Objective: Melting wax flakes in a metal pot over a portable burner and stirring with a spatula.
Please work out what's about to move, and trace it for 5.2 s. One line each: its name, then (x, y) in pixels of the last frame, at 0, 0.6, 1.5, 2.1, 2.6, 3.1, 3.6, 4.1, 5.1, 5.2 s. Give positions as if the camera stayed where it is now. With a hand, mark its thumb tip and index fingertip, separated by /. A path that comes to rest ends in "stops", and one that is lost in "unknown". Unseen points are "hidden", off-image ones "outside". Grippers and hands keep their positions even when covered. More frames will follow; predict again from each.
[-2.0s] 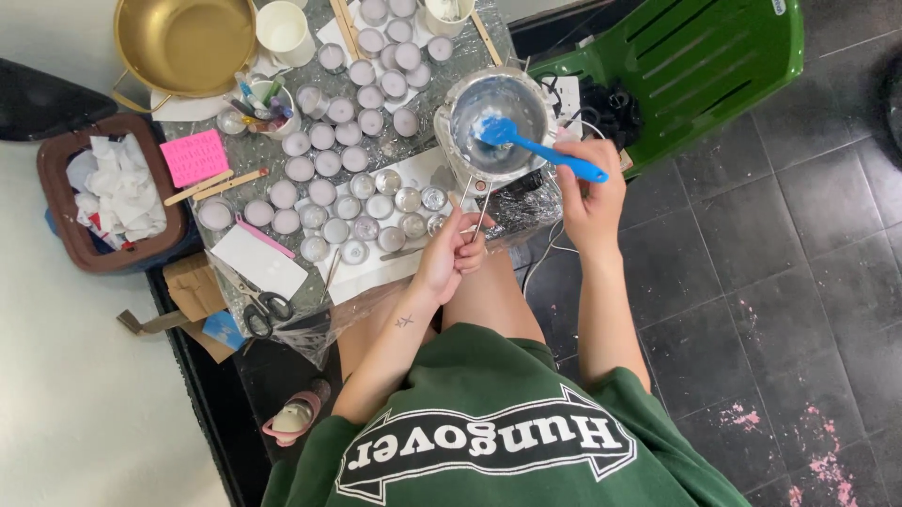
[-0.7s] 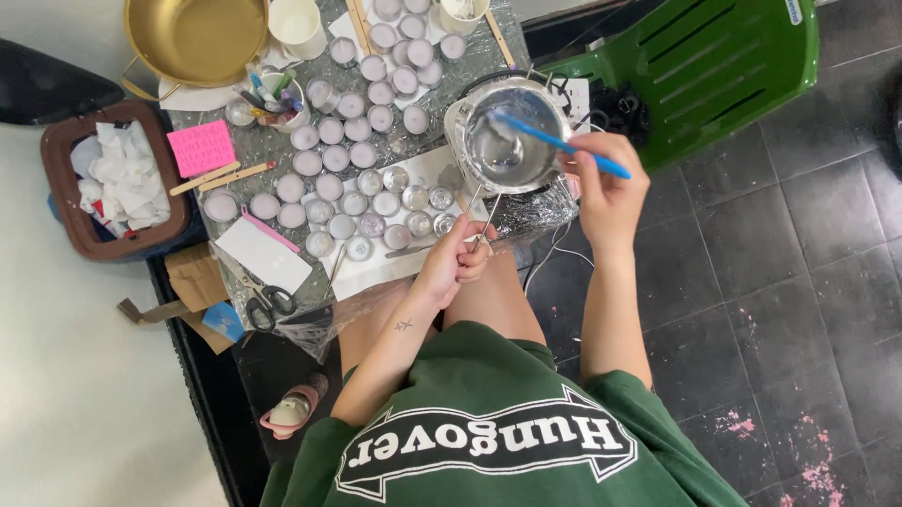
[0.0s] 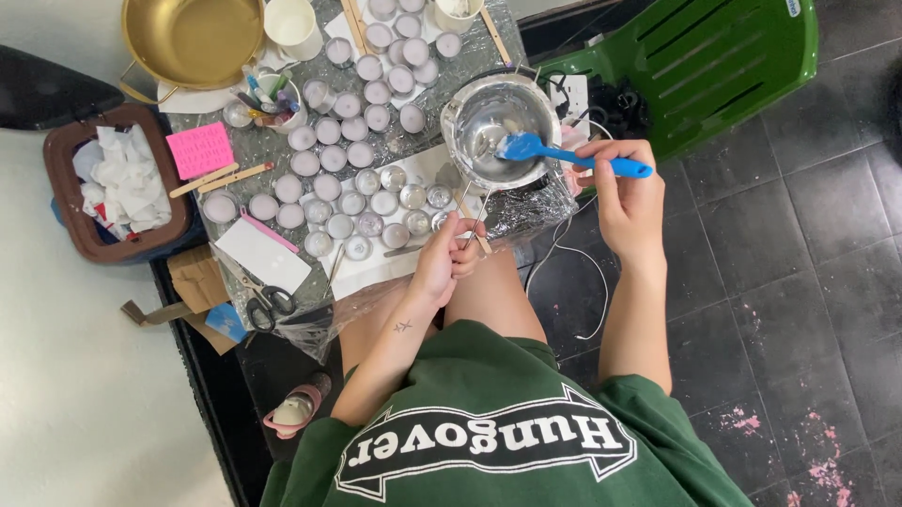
blue silicone spatula: (575, 156) (631, 140) (635, 121) (665, 107) (606, 127) (562, 154) (557, 161) (552, 153) (557, 173) (546, 184)
right hand: (601, 159)/(603, 152) (666, 119)/(663, 127) (696, 74)/(677, 96) (728, 63)/(710, 84) (627, 123)/(633, 131) (581, 144)/(585, 144) (564, 151)/(570, 150) (556, 140)/(563, 139) (585, 139)/(568, 159) (569, 154)/(556, 173)

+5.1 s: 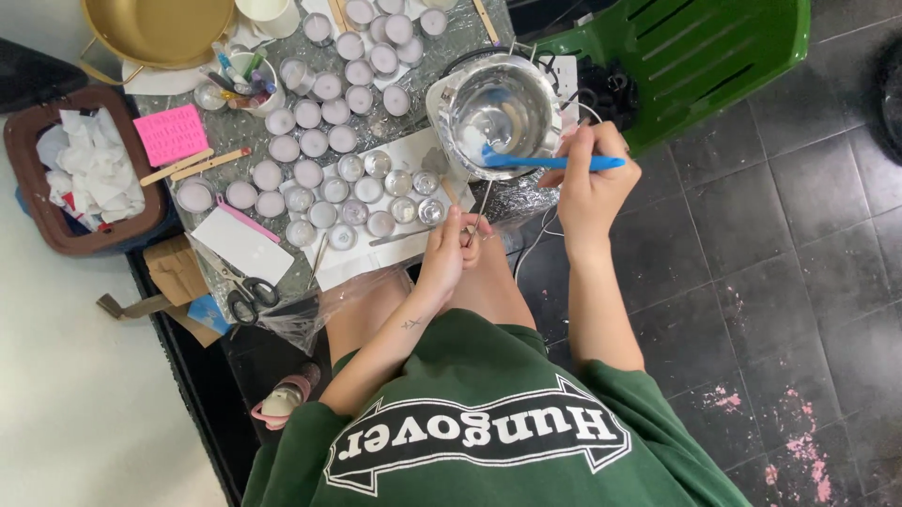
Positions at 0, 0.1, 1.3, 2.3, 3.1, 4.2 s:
blue silicone spatula: (552, 162) (541, 174) (567, 134) (551, 131) (569, 143) (536, 147)
right hand: (581, 127)/(564, 148) (565, 143)/(552, 162) (590, 127)/(581, 129) (571, 142)/(568, 139) (590, 129)/(576, 137) (580, 127)/(567, 135)

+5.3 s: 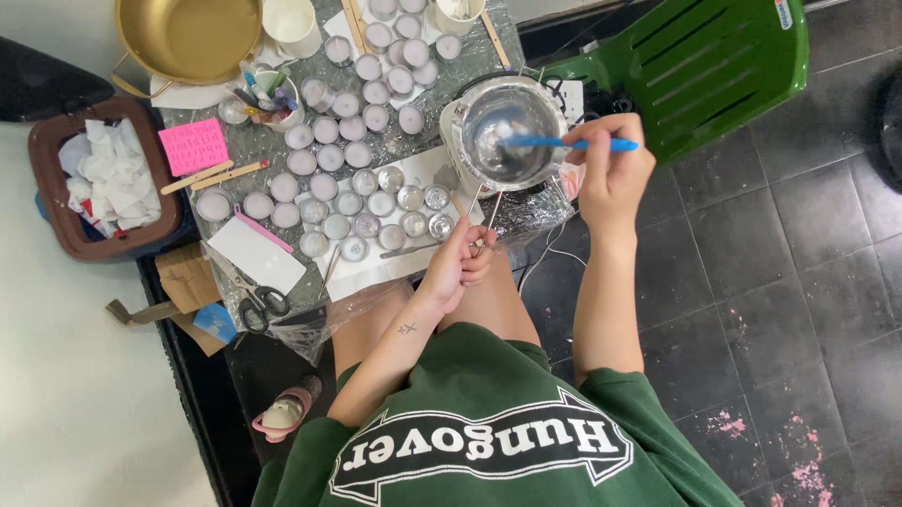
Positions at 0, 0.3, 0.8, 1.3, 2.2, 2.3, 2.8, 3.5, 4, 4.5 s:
blue silicone spatula: (567, 142) (569, 145) (565, 157) (534, 151) (537, 151) (567, 159) (531, 152) (575, 159) (537, 153) (573, 135)
right hand: (592, 132)/(581, 141) (596, 129)/(584, 140) (589, 133)/(579, 143) (574, 136)/(566, 144) (582, 134)/(575, 143) (591, 137)/(583, 145) (569, 137)/(564, 144) (591, 141)/(583, 147) (578, 130)/(573, 137) (598, 126)/(588, 136)

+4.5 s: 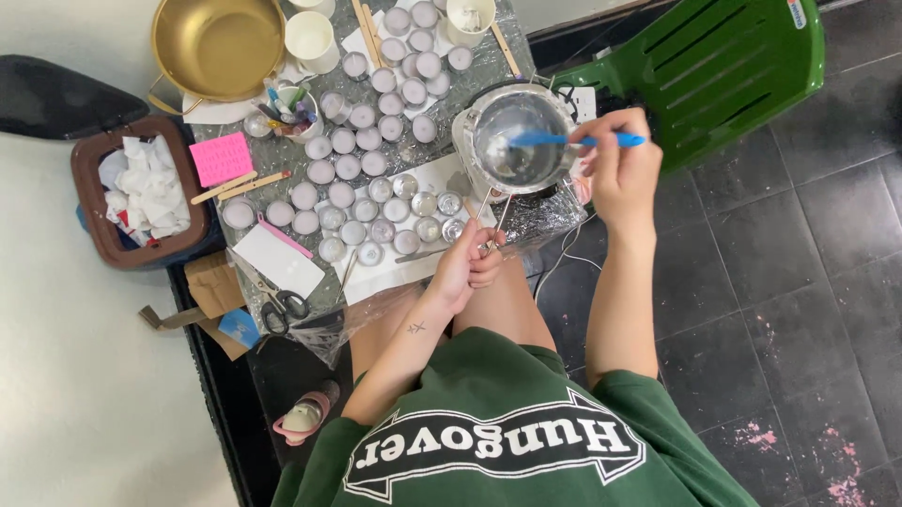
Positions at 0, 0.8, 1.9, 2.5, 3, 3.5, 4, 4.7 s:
blue silicone spatula: (575, 139) (555, 164) (550, 140) (562, 138) (576, 156) (537, 156) (562, 140) (538, 158)
right hand: (599, 130)/(591, 140) (583, 140)/(576, 150) (585, 125)/(577, 137) (598, 124)/(587, 135) (597, 127)/(587, 141) (580, 136)/(571, 144) (588, 134)/(580, 141) (580, 134)/(572, 144)

